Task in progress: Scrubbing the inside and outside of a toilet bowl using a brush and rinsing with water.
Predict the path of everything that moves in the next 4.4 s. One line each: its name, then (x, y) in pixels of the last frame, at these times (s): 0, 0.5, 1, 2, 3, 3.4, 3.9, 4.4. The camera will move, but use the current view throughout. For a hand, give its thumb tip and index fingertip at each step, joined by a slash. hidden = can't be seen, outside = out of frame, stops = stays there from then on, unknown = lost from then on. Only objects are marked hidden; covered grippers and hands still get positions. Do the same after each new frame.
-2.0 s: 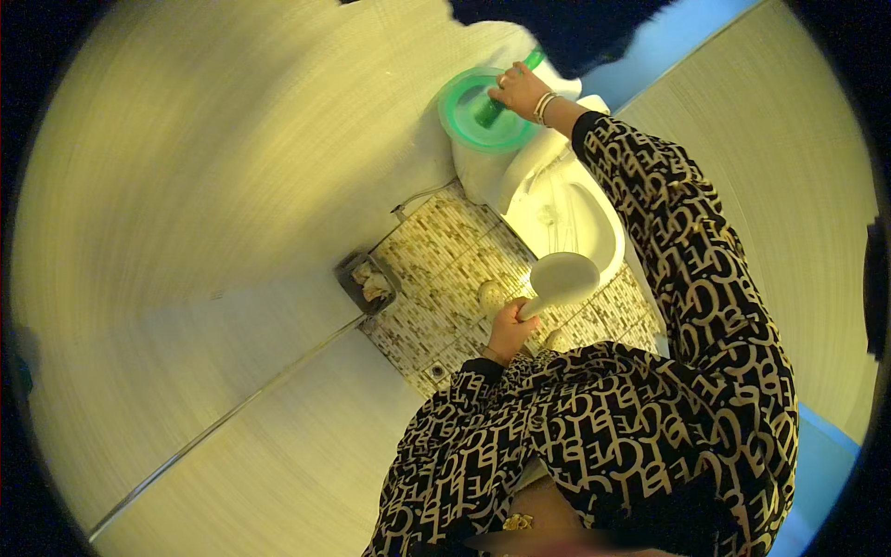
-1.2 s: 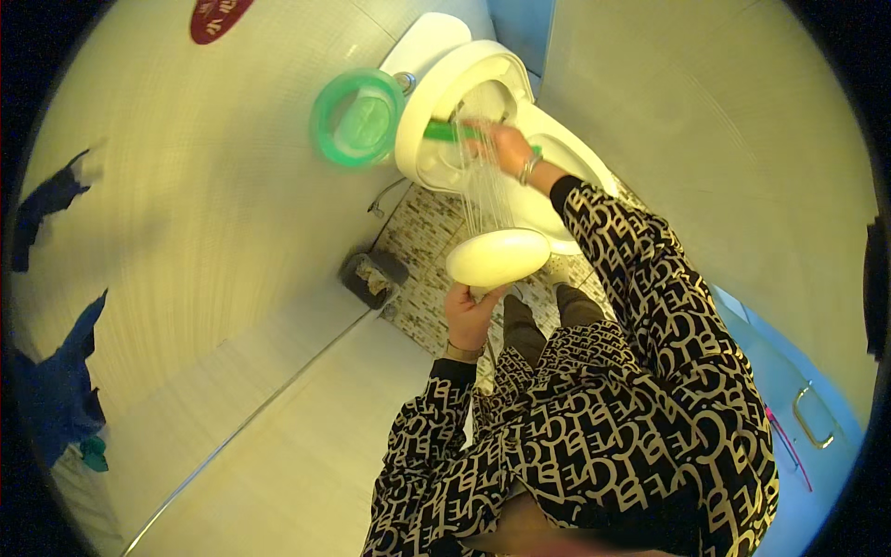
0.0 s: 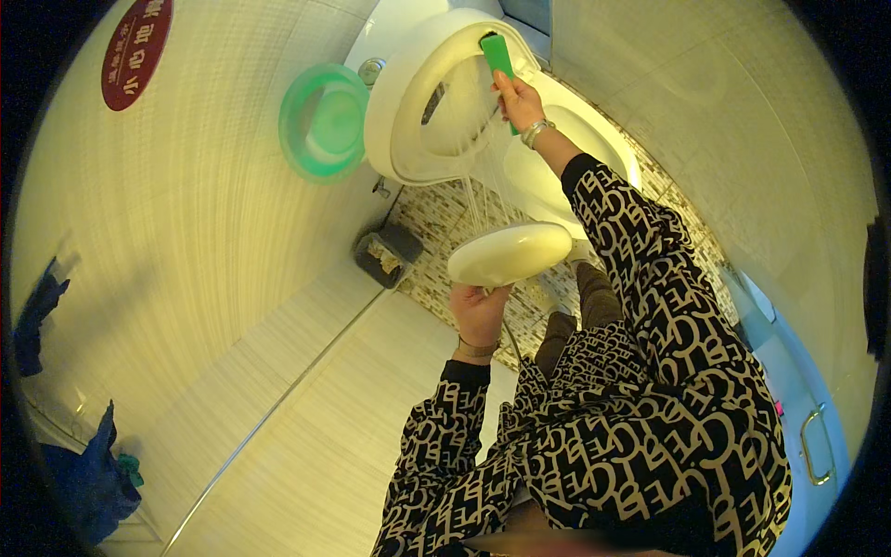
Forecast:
white handheld shower head: (508, 256) (494, 262) (505, 262) (508, 254) (503, 276) (523, 261) (529, 249) (553, 245)
green scrub brush: (500, 64) (482, 72) (485, 58) (503, 54) (445, 176) (478, 145) (508, 70) (545, 74)
left hand: (510, 273)/(501, 256) (502, 279)/(490, 260) (510, 276)/(499, 258) (510, 271)/(500, 253) (515, 291)/(505, 279) (519, 281)/(509, 267) (521, 266)/(511, 253) (544, 268)/(534, 250)
right hand: (495, 76)/(490, 91) (475, 79)/(472, 105) (480, 73)/(472, 94) (505, 62)/(482, 85) (454, 179)/(455, 158) (486, 153)/(497, 141) (507, 82)/(498, 102) (545, 79)/(527, 93)

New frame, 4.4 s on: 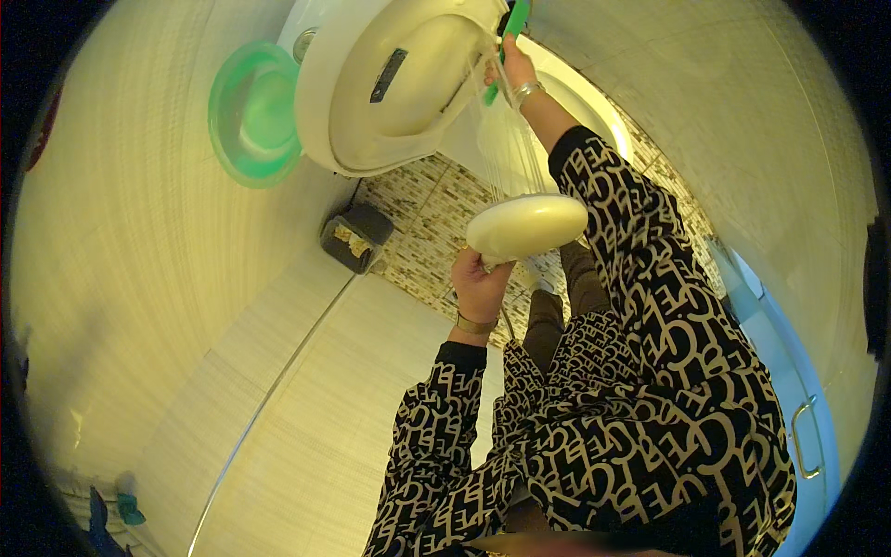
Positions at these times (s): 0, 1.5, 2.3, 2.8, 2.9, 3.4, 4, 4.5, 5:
white handheld shower head: (525, 228) (477, 234) (553, 246) (568, 268) (567, 276) (558, 276) (515, 319) (516, 319) (532, 294)
green scrub brush: (514, 28) (523, 133) (491, 111) (519, 130) (483, 130) (479, 142) (473, 160) (493, 162) (511, 151)
left hand: (515, 255)/(503, 235) (477, 262)/(467, 250) (556, 271)/(541, 260) (580, 282)/(571, 277) (575, 281)/(567, 279) (554, 270)/(551, 269) (559, 301)/(565, 305) (559, 304)/(565, 313) (574, 287)/(578, 294)
right hand: (514, 34)/(492, 50) (537, 151)/(540, 140) (512, 121)/(512, 109) (544, 136)/(539, 123) (498, 136)/(490, 120) (444, 135)/(433, 116) (504, 161)/(494, 142) (519, 162)/(513, 147) (534, 147)/(535, 134)

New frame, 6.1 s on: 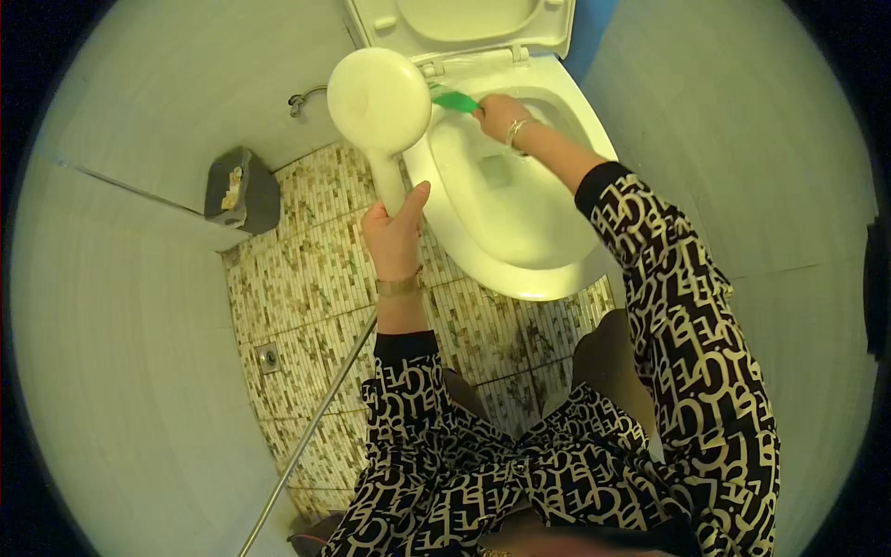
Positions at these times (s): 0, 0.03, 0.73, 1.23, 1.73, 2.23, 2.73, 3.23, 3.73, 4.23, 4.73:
white handheld shower head: (380, 109) (383, 105) (334, 115) (317, 136) (326, 127) (327, 123) (361, 107) (383, 107) (372, 103) (397, 102) (427, 96)
green scrub brush: (461, 102) (468, 98) (555, 47) (560, 33) outside (461, 69) (462, 96) (499, 94) (541, 84) (492, 101) (547, 99)
left hand: (419, 186)/(415, 207) (424, 183)/(421, 205) (418, 177)/(414, 203) (412, 181)/(411, 207) (419, 175)/(419, 199) (395, 183)/(393, 215) (401, 190)/(396, 217) (420, 191)/(415, 211) (430, 185)/(426, 203) (433, 190)/(426, 208) (449, 192)/(441, 210)
right hand: (483, 113)/(493, 115) (482, 110)/(492, 111) (564, 68)/(572, 74) (570, 46)/(576, 58) (572, 12)/(578, 13) (476, 77)/(490, 81) (478, 106)/(490, 111) (516, 109)/(529, 116) (553, 95)/(567, 104) (516, 109)/(525, 106) (573, 94)/(577, 93)

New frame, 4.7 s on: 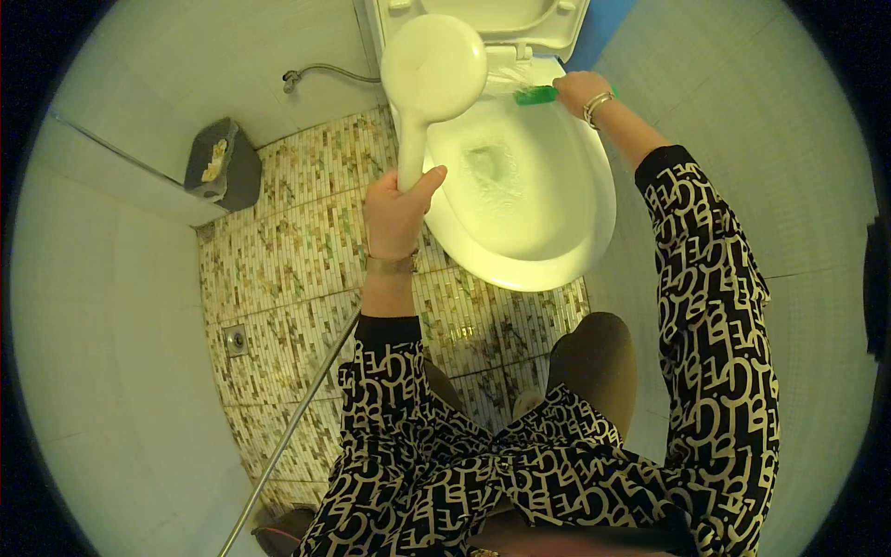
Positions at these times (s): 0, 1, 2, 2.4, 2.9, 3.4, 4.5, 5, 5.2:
white handheld shower head: (432, 77) (474, 64) (410, 71) (391, 76) (383, 82) (368, 85) (405, 92) (400, 92) (410, 91)
green scrub brush: (542, 95) (575, 91) (554, 89) (451, 99) (417, 112) (453, 87) (491, 104) (439, 150) (456, 137)
left hand: (441, 171)/(431, 188) (479, 164)/(463, 187) (420, 167)/(416, 176) (399, 167)/(393, 178) (392, 169)/(387, 185) (384, 174)/(379, 192) (406, 178)/(401, 188) stops
right hand: (568, 94)/(572, 93) (587, 103)/(595, 110) (567, 107)/(578, 112) (455, 105)/(469, 111) (430, 120)/(440, 118) (463, 97)/(477, 104) (494, 124)/(503, 135) (447, 162)/(464, 187) (464, 142)/(468, 169)

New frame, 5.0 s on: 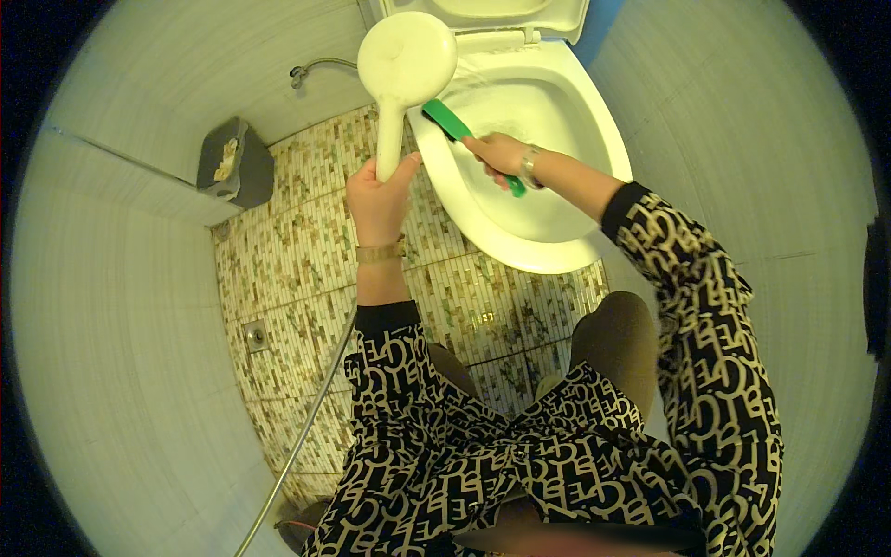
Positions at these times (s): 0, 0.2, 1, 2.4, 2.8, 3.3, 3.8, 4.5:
white handheld shower head: (405, 68) (416, 67) (458, 78) (430, 59) (418, 64) (447, 57) (448, 60) (507, 65)
green scrub brush: (454, 127) (471, 113) (508, 223) (491, 72) (473, 87) (476, 105) (497, 86) (586, 124)
left hand: (414, 155)/(408, 173) (420, 155)/(413, 168) (430, 164)/(414, 175) (424, 145)/(413, 160) (415, 152)/(401, 169) (433, 146)/(419, 160) (429, 150)/(417, 164) (478, 157)/(466, 166)
right hand: (464, 139)/(483, 163) (480, 117)/(486, 145) (510, 219)/(541, 242) (495, 90)/(511, 96) (465, 101)/(492, 117) (474, 101)/(472, 115) (513, 90)/(519, 86) (610, 119)/(608, 123)

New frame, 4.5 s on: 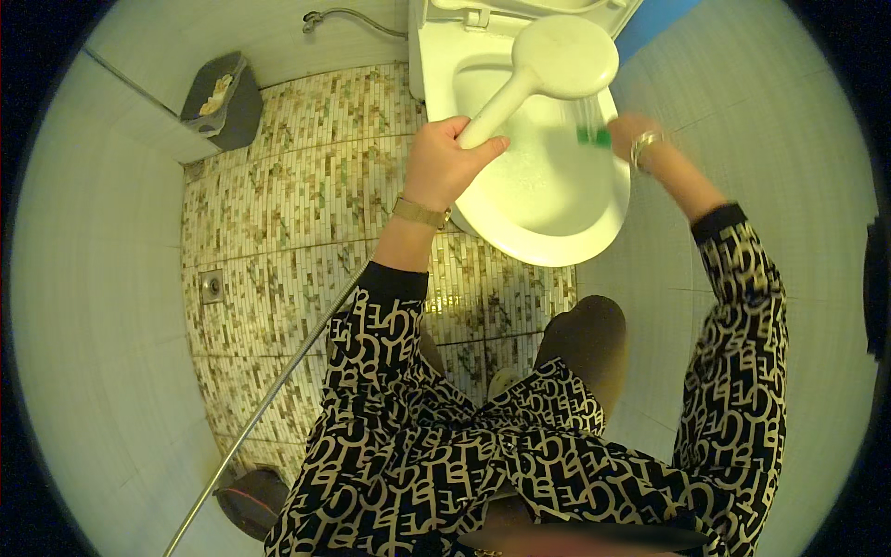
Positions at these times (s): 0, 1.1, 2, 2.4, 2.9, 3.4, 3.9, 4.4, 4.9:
white handheld shower head: (557, 64) (553, 97) (483, 52) (467, 57) (469, 56) (492, 63) (550, 94) (569, 96) (552, 81)
green scrub brush: (597, 136) (522, 221) (473, 95) (465, 102) (463, 112) (486, 194) (616, 225) (606, 132) (599, 177)
left hand: (504, 143)/(486, 149) (491, 163)/(475, 159) (445, 131)/(426, 137) (426, 133)/(407, 142) (428, 132)/(408, 139) (441, 135)/(424, 135) (490, 158)/(473, 158) (505, 158)/(479, 163) (491, 149)/(469, 153)
right hand: (622, 138)/(618, 140) (540, 250)/(538, 233) (484, 110)/(474, 87) (485, 115)/(479, 96) (487, 127)/(477, 107) (518, 212)/(502, 186) (639, 246)/(630, 221) (623, 141)/(626, 137) (611, 192)/(607, 185)

